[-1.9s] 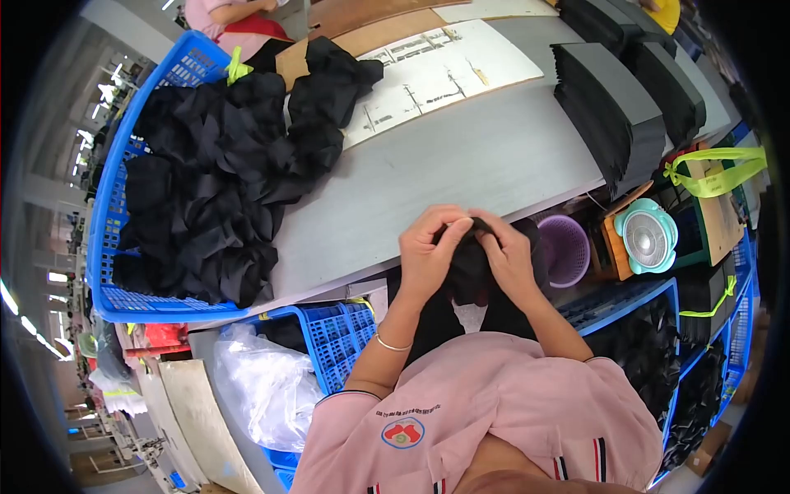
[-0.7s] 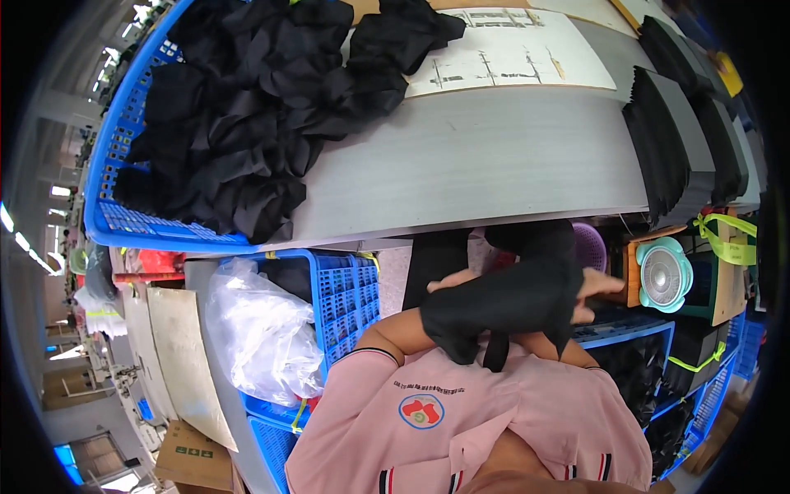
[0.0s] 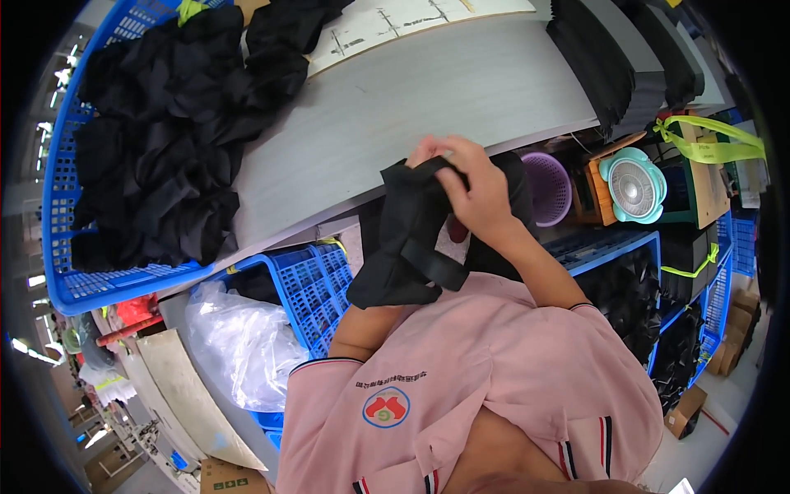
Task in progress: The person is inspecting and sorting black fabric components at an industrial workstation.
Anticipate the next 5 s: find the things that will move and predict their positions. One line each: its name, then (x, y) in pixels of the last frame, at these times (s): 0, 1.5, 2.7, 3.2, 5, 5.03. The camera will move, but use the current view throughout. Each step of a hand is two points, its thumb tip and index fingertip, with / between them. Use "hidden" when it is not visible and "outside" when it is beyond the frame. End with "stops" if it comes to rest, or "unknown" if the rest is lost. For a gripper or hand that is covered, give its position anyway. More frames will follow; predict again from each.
black fabric sleeve with strap loop: (407, 235) (412, 206) (432, 94) (433, 90) (438, 64) (438, 64)
dark gray flat insert panel: (626, 37) (626, 37) (626, 37) (626, 37) (609, 21) (610, 18)
left hand: (450, 165)/(442, 140) (441, 210)/(439, 189) (439, 138)/(426, 110) (428, 123)/(430, 108) (455, 166)/(448, 152) (459, 168)/(452, 155)
right hand: (434, 177)/(426, 155) (467, 194)/(454, 180) (473, 118)/(479, 101) (480, 105)/(467, 110) (619, 42)/(623, 46) (619, 42)/(622, 44)

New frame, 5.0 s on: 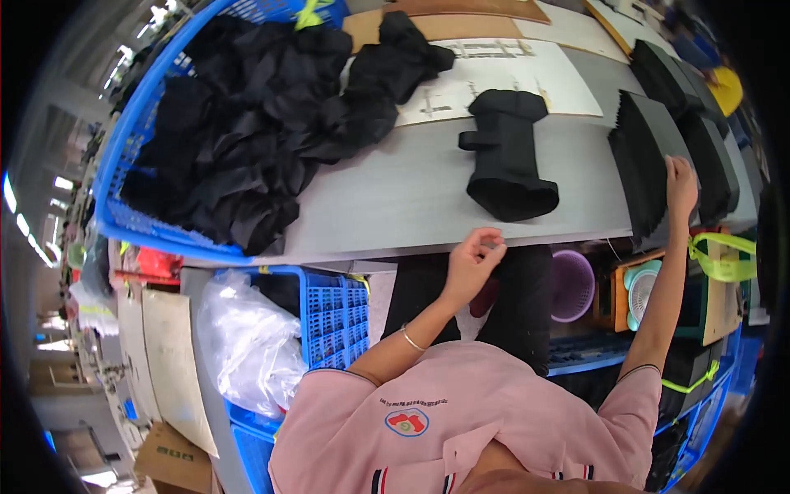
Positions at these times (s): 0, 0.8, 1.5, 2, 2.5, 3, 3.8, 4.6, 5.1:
black fabric sleeve with strap loop: (507, 153) (507, 153) (507, 153) (507, 153) (522, 154) (523, 200) (518, 205) (560, 204) (554, 205)
dark gray flat insert panel: (664, 133) (649, 162) (564, 289) (520, 270) (529, 247) hidden hidden hidden hidden
left hand: (501, 248)/(499, 235) (522, 272)/(526, 265) (563, 281)/(583, 281) (492, 228)/(491, 216) (508, 212)/(519, 199) (521, 250)/(536, 238) (499, 117)/(497, 109) (523, 255)/(537, 221) (528, 264)/(546, 233)
right hand: (667, 157)/(670, 159) (636, 198)/(637, 183) (557, 336)/(564, 323) (533, 306)/(538, 284) (536, 256)/(541, 230) (527, 258)/(528, 250) (528, 252)/(535, 249) (566, 236)/(553, 218) (563, 236)/(548, 222)

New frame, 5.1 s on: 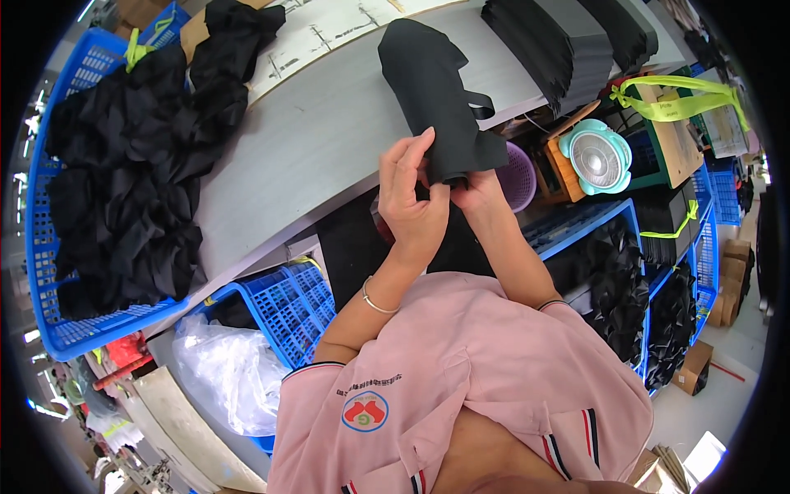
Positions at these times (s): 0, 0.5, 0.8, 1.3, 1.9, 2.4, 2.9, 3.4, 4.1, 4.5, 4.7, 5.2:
black fabric sleeve with strap loop: (434, 101) (440, 97) (416, 99) (423, 93) (407, 115) (382, 164) (403, 127) (398, 132) (471, 181) (606, 270) hidden hidden
left hand: (431, 175)/(431, 134) (424, 179)/(410, 137) (382, 184)/(378, 156) (421, 188)/(426, 180) (384, 191)/(373, 182) (359, 185)/(387, 181) (375, 147)/(365, 138) (400, 123)/(407, 98) (354, 87)/(347, 65) (361, 91)/(351, 68) (355, 88)/(339, 68) (243, 59)/(229, 51)
right hand: (461, 129)/(438, 122) (454, 124)/(437, 117) (424, 143)/(421, 128) (412, 167)/(408, 150) (391, 184)/(395, 172) (397, 233)/(396, 224) (481, 160)/(497, 133) (422, 205)/(433, 169) (509, 223)/(506, 211) (593, 268)/(596, 267) (600, 273)/(591, 269) (564, 227)/(564, 222)

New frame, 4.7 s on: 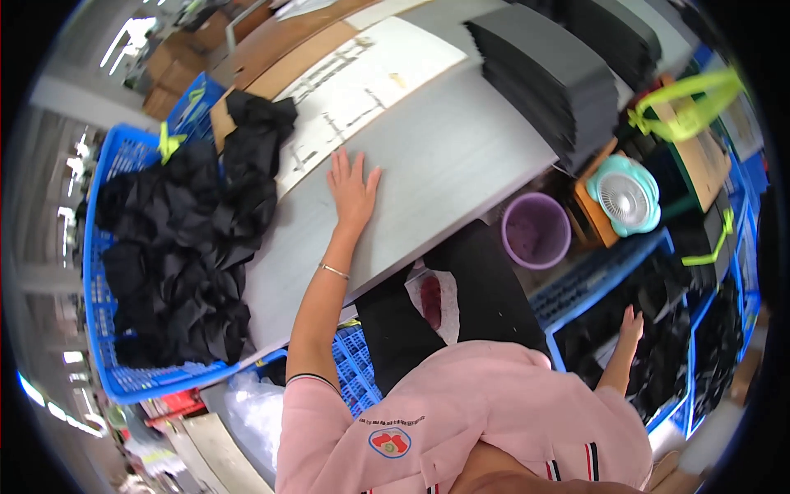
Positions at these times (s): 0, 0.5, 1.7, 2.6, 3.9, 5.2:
black fabric sleeve with strap loop: (251, 151) (248, 149) (474, 267) (468, 238) (459, 328) (386, 305)
left hand: (374, 172)/(358, 153) (269, 150)/(255, 143) (411, 242)/(404, 227) (438, 263)/(443, 259) (428, 303)/(448, 292) (391, 304)/(406, 285)
right hand: (641, 311)/(633, 308) (596, 278)/(596, 272) (425, 237)/(420, 212) (433, 200)/(431, 182) (384, 280)/(389, 288) (416, 232)/(399, 237)

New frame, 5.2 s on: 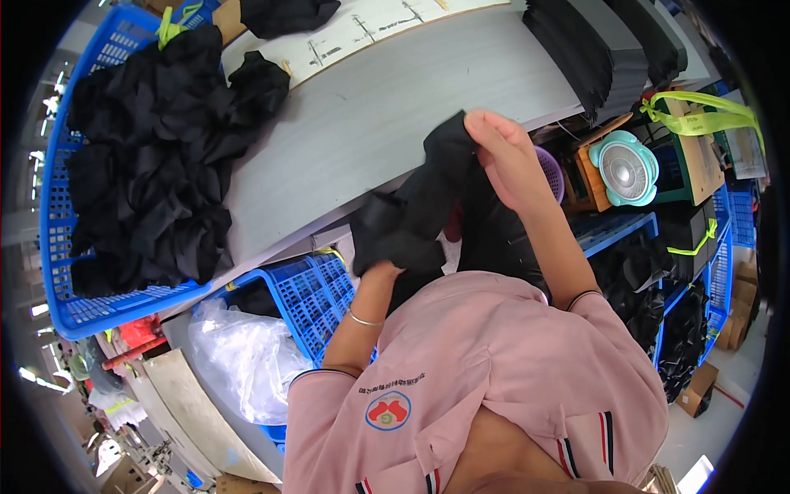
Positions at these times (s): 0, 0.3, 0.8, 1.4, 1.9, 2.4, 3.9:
black fabric sleeve with strap loop: (417, 204) (408, 198) (415, 202) (393, 154) (415, 95) (429, 89) (412, 73)
left hand: (411, 210)/(429, 192) (410, 195)/(428, 176) (418, 204)/(434, 183) (383, 181)/(385, 159) (368, 137)/(356, 128) (421, 112)/(432, 98) (391, 126)/(373, 106)
right hand: (474, 123)/(451, 127) (457, 149)/(451, 118) (448, 176)/(444, 163) (497, 132)/(476, 121) (472, 123)/(467, 118) (472, 108)/(468, 99) (474, 116)/(481, 96)

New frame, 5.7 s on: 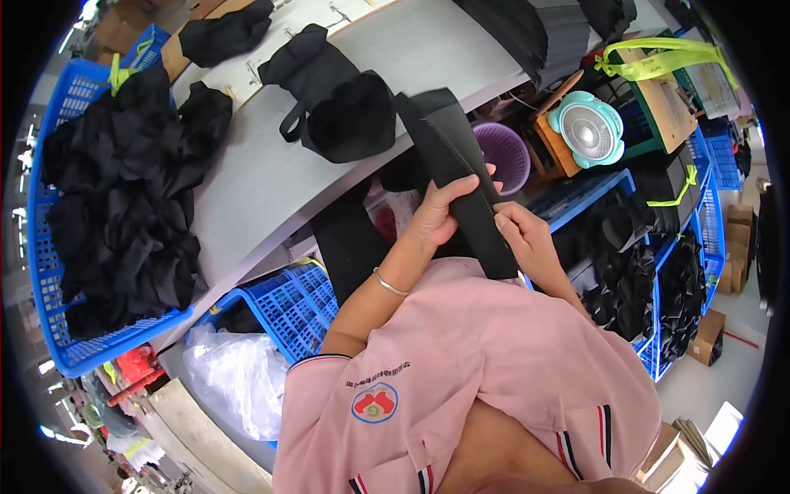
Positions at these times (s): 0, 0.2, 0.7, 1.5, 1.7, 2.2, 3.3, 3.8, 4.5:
black fabric sleeve with strap loop: (327, 93) (327, 93) (327, 81) (396, 101) (397, 97) (400, 99) (386, 88) (400, 90) (370, 102)
dark gray flat insert panel: (459, 175) (443, 165) (411, 159) hidden hidden hidden hidden hidden hidden
left hand: (468, 176)/(484, 165) (471, 182)/(471, 166) (334, 147)/(332, 116) (380, 182)/(354, 139) (397, 175)/(358, 135) (386, 164)/(384, 130) (363, 171)/(352, 141) (395, 171)/(399, 164) (357, 179)/(347, 172)
right hand: (496, 218)/(493, 216) (484, 206)/(500, 172) (436, 190)/(428, 152) (409, 109)/(404, 107) (415, 96)/(404, 99) (424, 105)/(413, 108) (397, 116)/(393, 101) (389, 153)/(387, 138) (368, 171)/(374, 163)

